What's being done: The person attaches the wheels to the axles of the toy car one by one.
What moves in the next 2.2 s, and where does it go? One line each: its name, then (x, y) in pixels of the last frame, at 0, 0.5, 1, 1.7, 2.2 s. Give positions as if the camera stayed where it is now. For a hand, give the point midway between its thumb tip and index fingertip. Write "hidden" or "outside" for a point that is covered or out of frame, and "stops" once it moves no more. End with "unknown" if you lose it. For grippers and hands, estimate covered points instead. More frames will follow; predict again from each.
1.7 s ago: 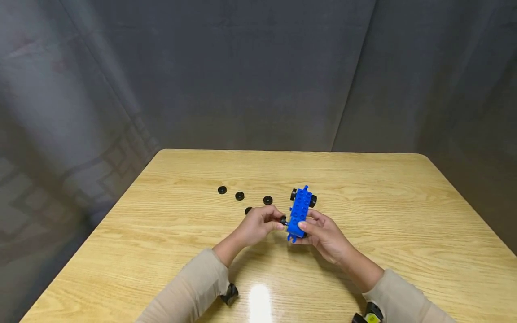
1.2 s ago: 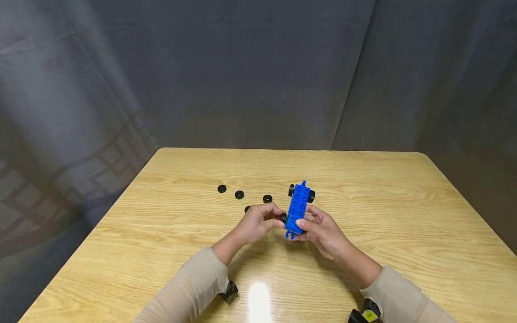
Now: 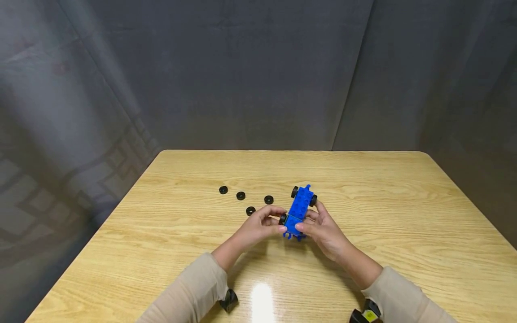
dark blue toy truck: (298, 212) (299, 213) (303, 214) (319, 209) (331, 208)
black toy wheel: (294, 191) (296, 195) (304, 195) (331, 199) (349, 203)
left hand: (289, 222) (292, 221) (293, 219) (302, 202) (318, 194)
right hand: (305, 211) (312, 207) (323, 203) (349, 209) (362, 218)

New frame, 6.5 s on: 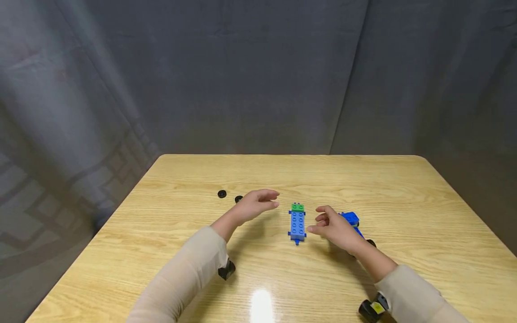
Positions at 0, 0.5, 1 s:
left hand: (281, 199) (259, 205) (246, 212)
right hand: (316, 219) (305, 215) (300, 218)

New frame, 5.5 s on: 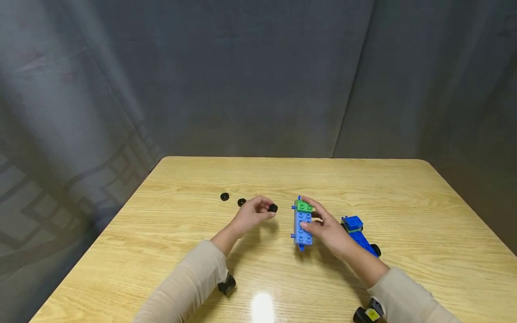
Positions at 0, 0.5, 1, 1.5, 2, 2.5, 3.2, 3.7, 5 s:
light blue toy car with green brick: (304, 223) (307, 220) (304, 221) (300, 223) (297, 223) (294, 224) (296, 230) (295, 225) (296, 219)
black toy wheel: (273, 208) (279, 206) (283, 207) (285, 208) (284, 206) (282, 208) (282, 213) (284, 207) (283, 204)
left hand: (277, 211) (284, 208) (287, 210) (289, 210) (288, 209) (285, 212) (286, 216) (288, 211) (281, 204)
right hand: (304, 211) (310, 208) (308, 210) (305, 213) (301, 212) (298, 214) (298, 219) (297, 213) (300, 225)

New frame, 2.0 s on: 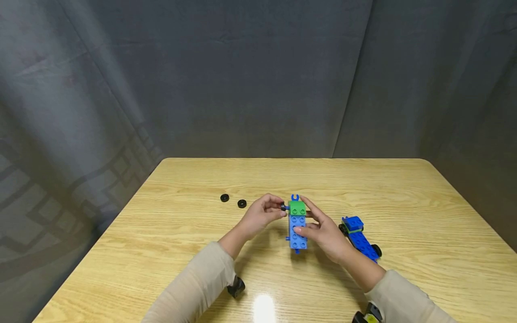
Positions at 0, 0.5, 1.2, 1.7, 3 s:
right hand: (301, 213) (298, 215) (298, 220) (297, 214) (300, 225)

